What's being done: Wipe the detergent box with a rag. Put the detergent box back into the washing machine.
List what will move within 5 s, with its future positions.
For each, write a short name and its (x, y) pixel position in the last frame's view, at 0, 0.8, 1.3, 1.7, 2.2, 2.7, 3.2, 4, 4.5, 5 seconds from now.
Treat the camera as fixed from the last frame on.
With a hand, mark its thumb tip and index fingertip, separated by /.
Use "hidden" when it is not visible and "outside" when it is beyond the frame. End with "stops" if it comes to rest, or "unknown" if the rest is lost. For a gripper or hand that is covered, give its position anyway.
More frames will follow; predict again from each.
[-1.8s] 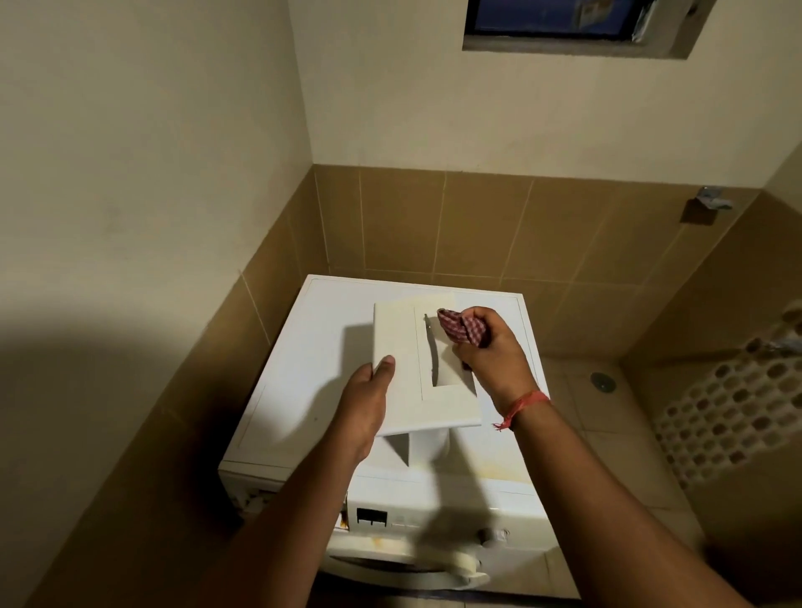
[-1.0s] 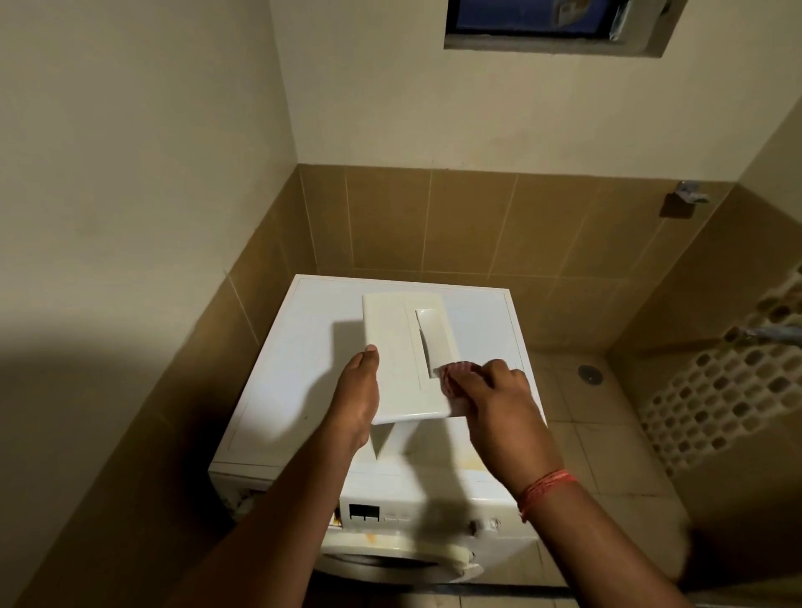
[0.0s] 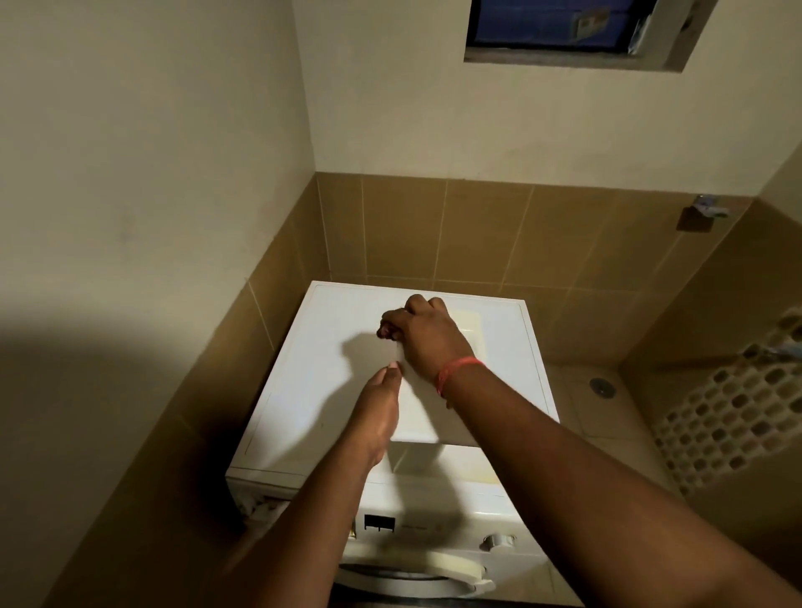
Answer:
white detergent drawer with blue insert: (429, 394) (442, 384) (412, 377) (387, 380) (375, 384) (362, 395) (351, 511) outside outside outside
red checkered rag: (388, 331) (458, 392) (502, 439) (508, 437) (522, 423) (514, 426) (507, 429) stops
left hand: (395, 365)/(404, 362) (397, 361)/(404, 365) (362, 361)/(379, 362) (337, 374)/(350, 373) (325, 386)/(340, 383) (358, 420)/(351, 412) outside/(333, 601) outside outside outside
right hand: (402, 331)/(384, 328) (488, 401)/(462, 392) (528, 442)/(516, 447) (539, 438)/(524, 438) (477, 397)/(466, 410) (452, 370)/(454, 362) (463, 553)/(449, 522) outside outside outside

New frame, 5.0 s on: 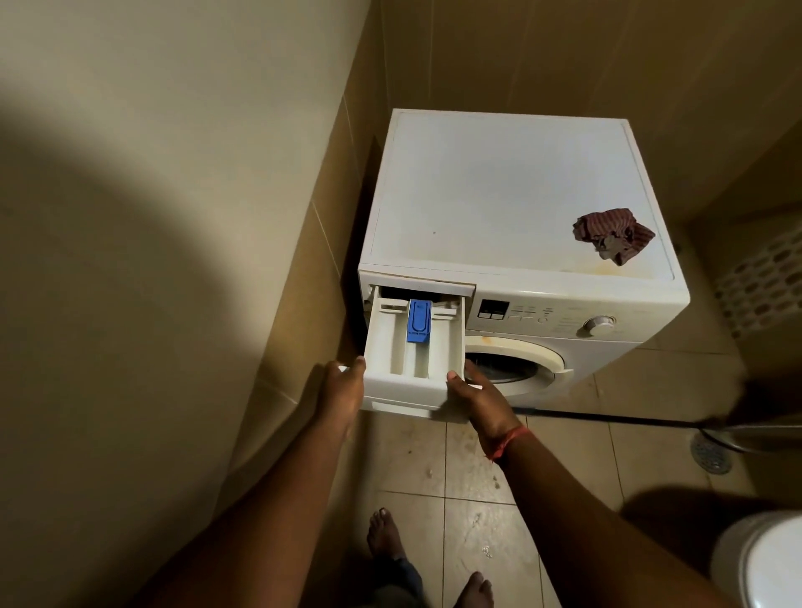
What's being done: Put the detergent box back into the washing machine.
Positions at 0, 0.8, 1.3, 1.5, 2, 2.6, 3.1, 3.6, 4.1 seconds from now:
white detergent drawer with blue insert: (414, 351) (411, 344) (413, 338) (414, 329) (411, 315) (414, 306) (416, 298) (424, 294) (424, 293)
left hand: (358, 357)/(348, 367) (359, 355)/(352, 365) (361, 344)/(349, 351) (364, 325)/(345, 334) (385, 321)/(352, 302) (393, 295)/(368, 274) (394, 277)/(372, 244) (390, 265)/(389, 290) (399, 269)/(394, 288)
right hand: (447, 371)/(456, 360) (445, 366)/(453, 354) (448, 358)/(459, 345) (447, 344)/(458, 331) (436, 326)/(460, 298) (450, 309)/(461, 285) (445, 286)/(462, 256) (449, 286)/(446, 310) (448, 277)/(442, 300)

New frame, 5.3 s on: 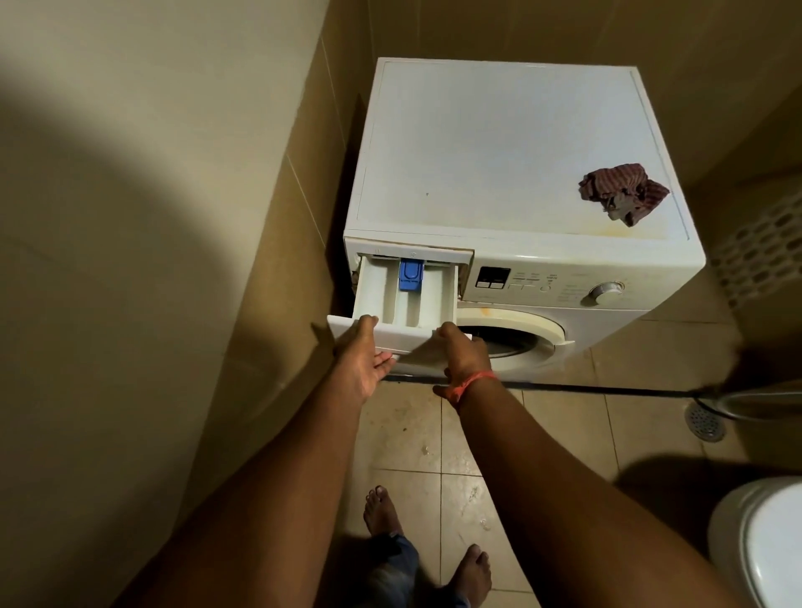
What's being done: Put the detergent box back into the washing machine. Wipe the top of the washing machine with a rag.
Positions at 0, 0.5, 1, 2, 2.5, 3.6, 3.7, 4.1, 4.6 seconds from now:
white detergent drawer with blue insert: (403, 305) (404, 306) (406, 307) (406, 271) stops
red checkered rag: (623, 193) (623, 193) (623, 193) (623, 193) (623, 179) (639, 206) (643, 201) (645, 206) (655, 195)
left hand: (380, 319)/(373, 334) (364, 343)/(336, 289) (360, 341)/(358, 309) (378, 256)/(384, 195) (502, 222)/(499, 189) (670, 175)/(659, 179) (676, 175)/(673, 172) (678, 156)/(657, 135) (707, 142)/(672, 169)
right hand: (435, 329)/(456, 335) (437, 349)/(464, 295) (450, 344)/(453, 289) (449, 266)/(456, 204) (618, 191)/(620, 179) (693, 166)/(688, 154) (703, 161)/(696, 151) (697, 145)/(701, 140) (698, 132)/(685, 134)

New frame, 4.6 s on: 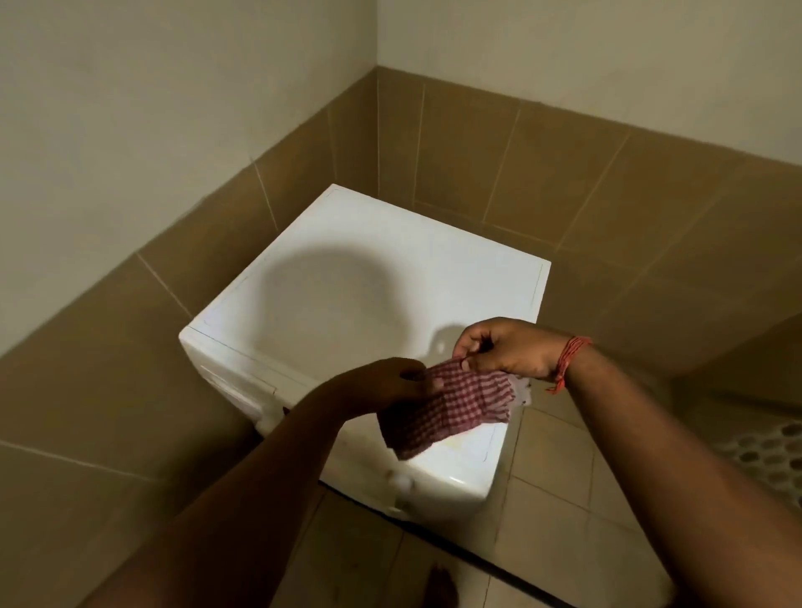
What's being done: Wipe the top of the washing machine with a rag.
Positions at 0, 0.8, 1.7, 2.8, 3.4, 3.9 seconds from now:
red checkered rag: (451, 404) (456, 398) (452, 425) (460, 415) (478, 385) (488, 365)
left hand: (447, 383)/(438, 391) (407, 377)/(384, 378) (397, 438)/(371, 396) (444, 392)/(401, 367) (421, 383)/(383, 360) (423, 368)/(386, 345)
right hand: (466, 366)/(455, 363) (441, 416)/(450, 372) (435, 446)/(430, 405) (464, 448)/(440, 419) (469, 411)/(453, 379) (479, 388)/(462, 361)

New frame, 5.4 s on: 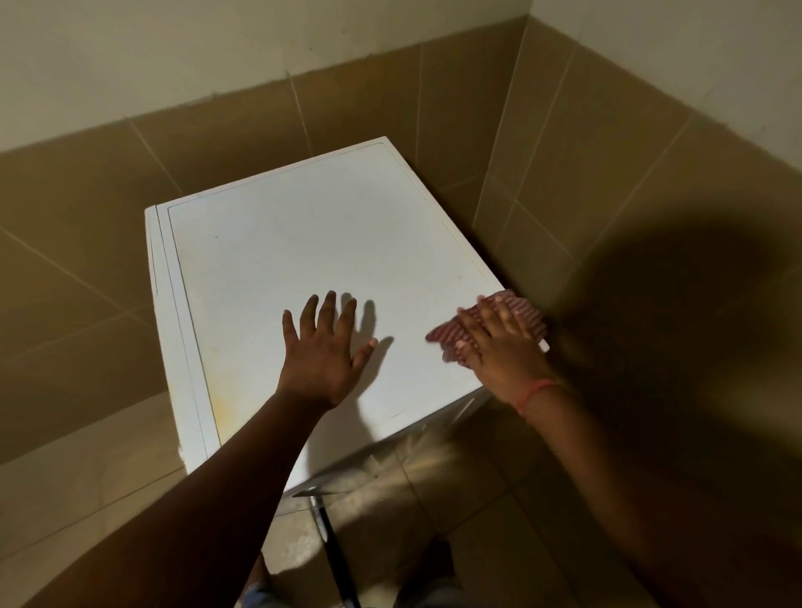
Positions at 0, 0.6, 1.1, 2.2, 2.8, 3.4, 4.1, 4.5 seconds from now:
red checkered rag: (486, 325) (471, 306) (374, 336) (207, 350) (286, 323) (403, 294) (442, 268) (341, 296)
left hand: (370, 339)/(346, 302) (314, 360)/(289, 322) (244, 368)/(221, 329) (96, 396)/(78, 366) (168, 367)/(154, 337) (251, 341)/(232, 312) (265, 340)/(245, 310) (222, 347)/(200, 319)
right hand: (464, 341)/(463, 308) (442, 320)/(450, 296) (343, 363)/(347, 328) (181, 381)/(182, 349) (263, 350)/(261, 318) (378, 314)/(384, 289) (417, 277)/(424, 258) (322, 320)/(325, 293)

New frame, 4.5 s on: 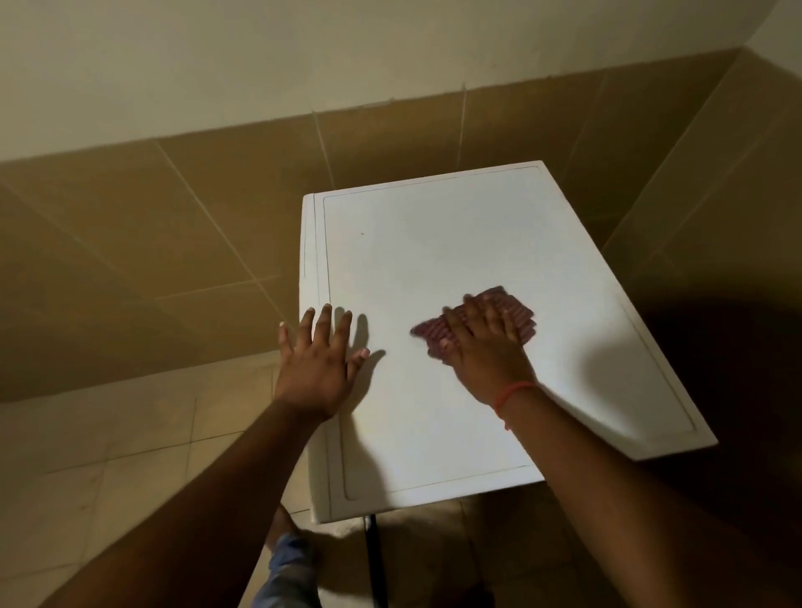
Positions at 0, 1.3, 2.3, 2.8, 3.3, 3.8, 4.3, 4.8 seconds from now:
red checkered rag: (477, 321) (328, 298) (536, 279) (573, 272) (492, 272) (368, 286) (403, 267) (529, 257)
left hand: (363, 347)/(344, 313) (271, 329)/(257, 303) (376, 309)/(360, 283) (403, 304)/(385, 285) (346, 303)/(329, 277) (305, 300)/(287, 275) (300, 305)/(283, 278) (378, 287)/(361, 257)
right hand: (455, 342)/(458, 313) (303, 320)/(304, 290) (508, 286)/(522, 275) (541, 273)/(550, 266) (455, 284)/(471, 269) (337, 303)/(346, 275) (369, 278)/(383, 255) (490, 267)/(500, 253)

